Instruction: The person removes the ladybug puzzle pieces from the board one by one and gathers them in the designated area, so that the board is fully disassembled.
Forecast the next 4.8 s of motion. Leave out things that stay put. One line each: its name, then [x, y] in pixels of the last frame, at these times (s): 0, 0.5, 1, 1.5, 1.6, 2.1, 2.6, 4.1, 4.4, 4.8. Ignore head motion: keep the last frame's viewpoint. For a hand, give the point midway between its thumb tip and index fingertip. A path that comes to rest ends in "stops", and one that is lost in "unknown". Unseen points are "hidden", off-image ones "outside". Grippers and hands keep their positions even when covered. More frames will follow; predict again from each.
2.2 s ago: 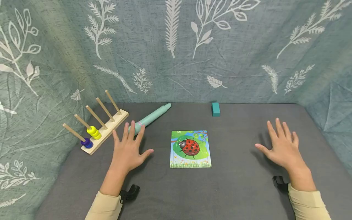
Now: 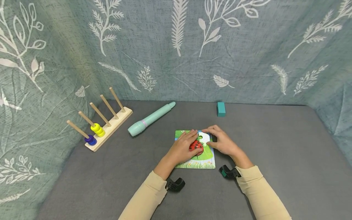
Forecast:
blue and green corner puzzle piece: [205, 137] [205, 137] [222, 133] [260, 135] [267, 136] [277, 137] stops
right hand: [197, 136] [198, 134] [215, 132] [251, 133] [258, 133] [268, 134] [270, 134] [193, 135] [190, 137] [189, 137]

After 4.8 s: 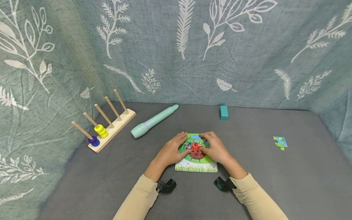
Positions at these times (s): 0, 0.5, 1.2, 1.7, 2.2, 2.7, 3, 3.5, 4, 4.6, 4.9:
blue, green and red edge puzzle piece: [196, 140] [196, 139] [200, 137] [225, 135] [253, 136] stops
right hand: [192, 140] [191, 140] [194, 137] [220, 134] [246, 136] [249, 137] [249, 137] [236, 134] [205, 138] [180, 143] [179, 144]

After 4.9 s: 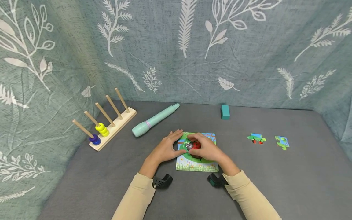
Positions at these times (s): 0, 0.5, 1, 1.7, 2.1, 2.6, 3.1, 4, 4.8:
green corner puzzle piece with antennae: [186, 139] [187, 139] [186, 140] [187, 138] [191, 136] [218, 134] [235, 133] stops
right hand: [181, 143] [182, 138] [181, 140] [181, 141] [185, 137] [211, 132] [227, 132] [207, 143] [203, 148]

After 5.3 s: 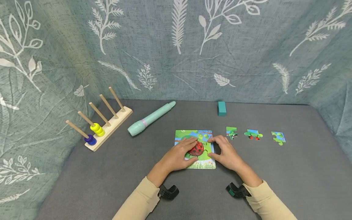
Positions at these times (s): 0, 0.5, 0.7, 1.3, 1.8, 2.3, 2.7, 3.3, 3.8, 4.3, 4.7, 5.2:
red and lime edge puzzle piece: [205, 148] [209, 143] [220, 141] [272, 148] [282, 155] stops
right hand: [200, 147] [205, 141] [216, 139] [266, 146] [276, 152] [277, 151] [278, 147] [242, 145] [196, 147] [188, 150] stops

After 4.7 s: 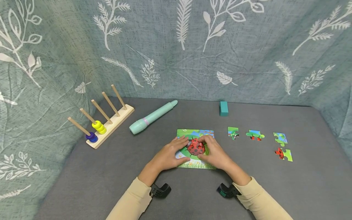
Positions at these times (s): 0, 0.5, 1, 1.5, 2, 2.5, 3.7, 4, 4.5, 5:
red black-spotted puzzle piece: [196, 147] [196, 146] [199, 143] [227, 144] [256, 149] [259, 153] stops
right hand: [190, 147] [190, 145] [194, 142] [221, 142] [248, 147] [251, 151] [218, 146] [197, 147] [178, 145] [179, 146]

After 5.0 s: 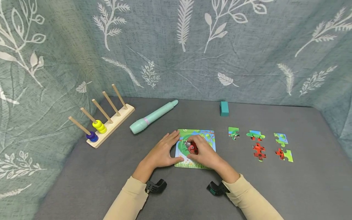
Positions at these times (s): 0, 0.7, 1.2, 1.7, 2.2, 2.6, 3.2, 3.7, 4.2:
green puzzle piece with ladybug head: [186, 147] [187, 147] [188, 148] [205, 143] [235, 145] [236, 148] stops
right hand: [180, 147] [180, 146] [181, 147] [198, 143] [226, 145] [229, 146] [219, 149] [205, 156] [203, 159]

